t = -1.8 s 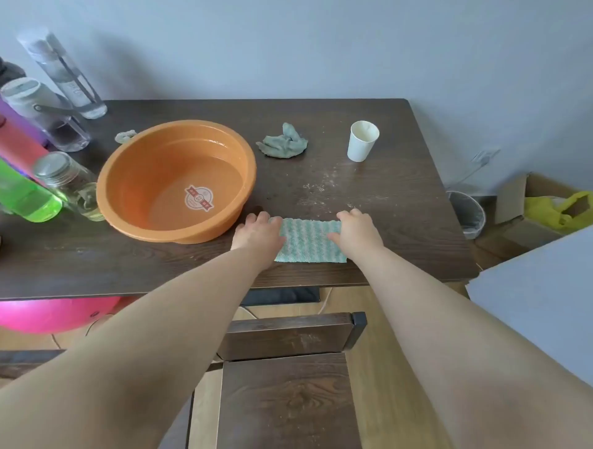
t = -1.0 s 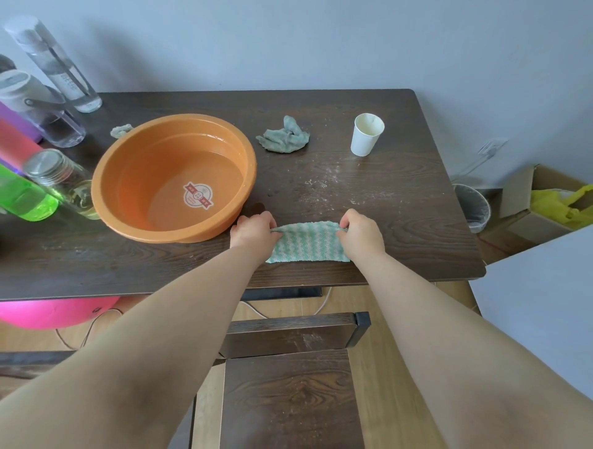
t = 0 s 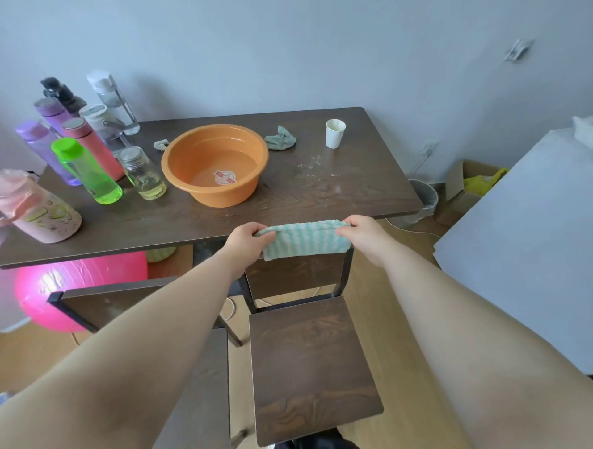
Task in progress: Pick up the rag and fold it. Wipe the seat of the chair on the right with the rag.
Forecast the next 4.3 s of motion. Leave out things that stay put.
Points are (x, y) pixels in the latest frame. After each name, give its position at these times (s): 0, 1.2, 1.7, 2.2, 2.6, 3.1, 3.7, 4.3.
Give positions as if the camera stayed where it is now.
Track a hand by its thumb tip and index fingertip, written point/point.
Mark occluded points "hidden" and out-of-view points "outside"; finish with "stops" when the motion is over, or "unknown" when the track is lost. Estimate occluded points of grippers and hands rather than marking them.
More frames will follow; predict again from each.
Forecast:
green and white striped rag: (306, 239) (332, 385) (312, 399) (302, 394) (282, 393) (271, 382) (294, 371) (326, 348)
left hand: (274, 230)/(272, 233) (314, 377)/(293, 366) (284, 386)/(301, 389) (288, 398)/(297, 383) (263, 396)/(273, 379) (252, 383)/(263, 363) (275, 368)/(286, 354) (275, 355)/(271, 343)
right hand: (335, 230)/(338, 234) (340, 369)/(333, 368) (322, 383)/(313, 371) (313, 384)/(311, 376) (291, 387)/(286, 374) (280, 383)/(282, 375) (300, 373)/(298, 367) (327, 344)/(329, 339)

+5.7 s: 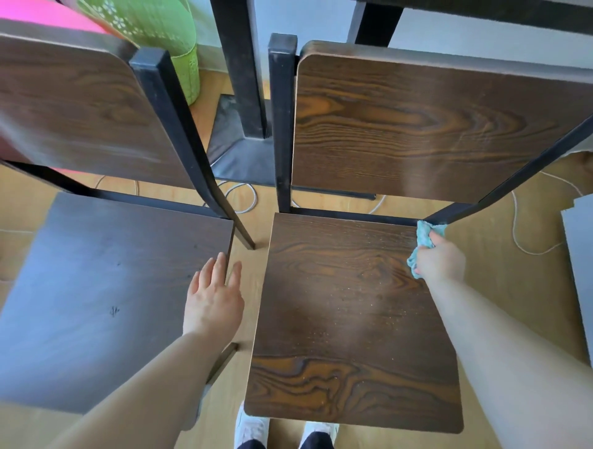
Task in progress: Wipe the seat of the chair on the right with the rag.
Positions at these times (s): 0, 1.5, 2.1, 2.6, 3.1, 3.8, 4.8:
green and white striped rag: (423, 246) (278, 266) (256, 394) (400, 326) (436, 263) (316, 271) (281, 417)
left hand: (238, 286)/(236, 258) (230, 298)/(230, 262) (231, 318)/(236, 284) (239, 320)/(245, 284) (240, 309)/(241, 275) (243, 313)/(246, 276) (257, 335)/(247, 298)
right hand: (425, 244)/(429, 231) (283, 285)/(269, 263) (271, 424)/(250, 395) (405, 335)/(397, 315) (442, 270)/(434, 257) (323, 287)/(311, 264) (299, 433)/(283, 431)

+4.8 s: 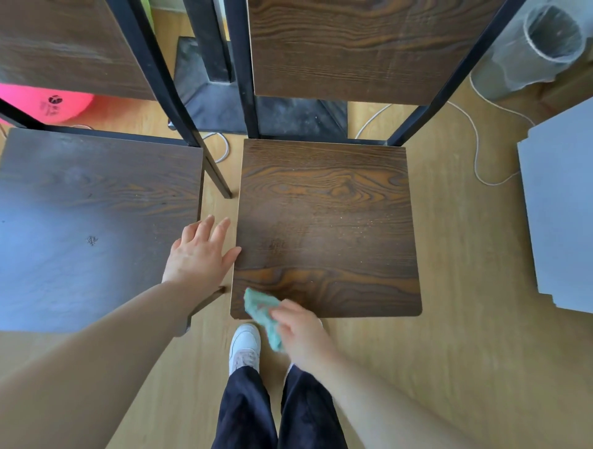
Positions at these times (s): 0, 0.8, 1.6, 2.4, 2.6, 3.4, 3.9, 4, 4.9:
green and white striped rag: (265, 315) (390, 198) (310, 243) (339, 258) (409, 196) (386, 238) (297, 310) (281, 317) (399, 210)
left hand: (236, 245)/(224, 217) (245, 225)/(241, 203) (241, 230)/(240, 200) (240, 228)/(239, 200) (241, 228)/(238, 199) (243, 229)/(239, 202) (245, 233)/(240, 202) (246, 233)/(240, 202) (251, 232)/(244, 201)
right hand: (282, 325)/(268, 326) (397, 213)/(384, 198) (314, 263)/(303, 238) (356, 262)/(337, 250) (428, 198)/(411, 192) (390, 258)/(381, 232) (305, 334)/(291, 307) (289, 341)/(274, 315) (409, 230)/(394, 211)

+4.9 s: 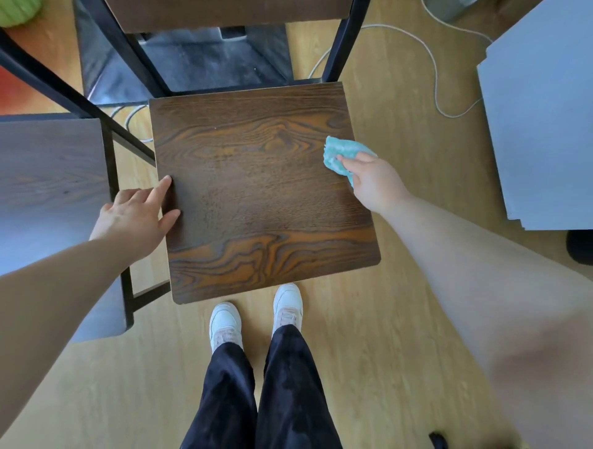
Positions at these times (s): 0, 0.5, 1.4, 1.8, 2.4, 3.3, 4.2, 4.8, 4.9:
green and white striped rag: (344, 156) (355, 235) (185, 289) (362, 128) (250, 91) (159, 115) (204, 294) (222, 82) (213, 94)
left hand: (177, 208)/(163, 174) (175, 205)/(162, 173) (171, 202)/(161, 173) (168, 195)/(161, 168) (156, 188)/(143, 158) (156, 195)/(142, 162) (148, 200)/(138, 172) (158, 197)/(152, 171) (159, 197)/(152, 171)
right hand: (357, 176)/(340, 157) (362, 260)/(349, 232) (197, 296)/(186, 309) (365, 141)/(350, 133) (257, 97)/(254, 90) (173, 123)/(158, 121) (220, 299)/(207, 305) (230, 72)/(219, 70) (222, 87)/(213, 86)

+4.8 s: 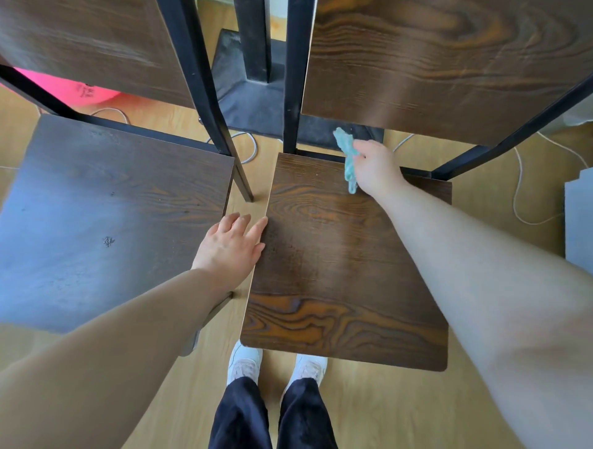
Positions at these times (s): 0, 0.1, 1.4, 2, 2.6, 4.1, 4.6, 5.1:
green and white striped rag: (347, 157) (333, 162) (256, 328) (268, 394) (457, 354) (308, 311) (434, 249) (378, 284)
left hand: (261, 241)/(261, 213) (261, 240)/(261, 213) (260, 259)/(262, 231) (262, 282)/(263, 250) (274, 269)/(278, 237) (261, 262)/(266, 232) (276, 251)/(277, 223) (277, 251)/(276, 224)
right hand: (360, 153)/(348, 146) (345, 161)/(335, 154) (267, 352)/(246, 328) (283, 389)/(269, 391) (475, 363)/(454, 352) (317, 317)/(309, 312) (445, 244)/(442, 246) (384, 296)/(386, 290)

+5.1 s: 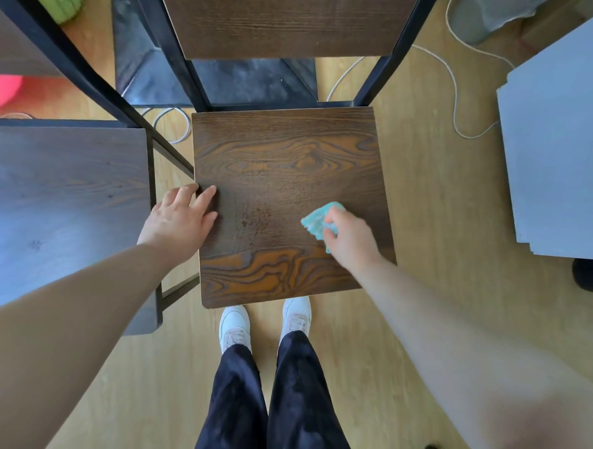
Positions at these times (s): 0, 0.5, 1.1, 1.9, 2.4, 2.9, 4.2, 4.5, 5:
green and white striped rag: (321, 220) (243, 330) (375, 131) (260, 135) (245, 240) (248, 329) (264, 214) (260, 215) (264, 219)
left hand: (212, 213)/(208, 188) (211, 210)/(206, 187) (207, 196)/(201, 172) (191, 182)/(187, 162) (193, 207)/(189, 181) (197, 241)/(194, 211) (251, 219)/(259, 211) (252, 216)/(255, 212) (257, 226)/(260, 217)
right hand: (329, 230)/(329, 224) (254, 331)/(254, 329) (388, 118)/(389, 117) (255, 146)/(253, 127) (244, 255)/(233, 235) (249, 333)/(239, 320) (268, 226)/(265, 201) (265, 231)/(267, 206) (270, 231)/(268, 209)

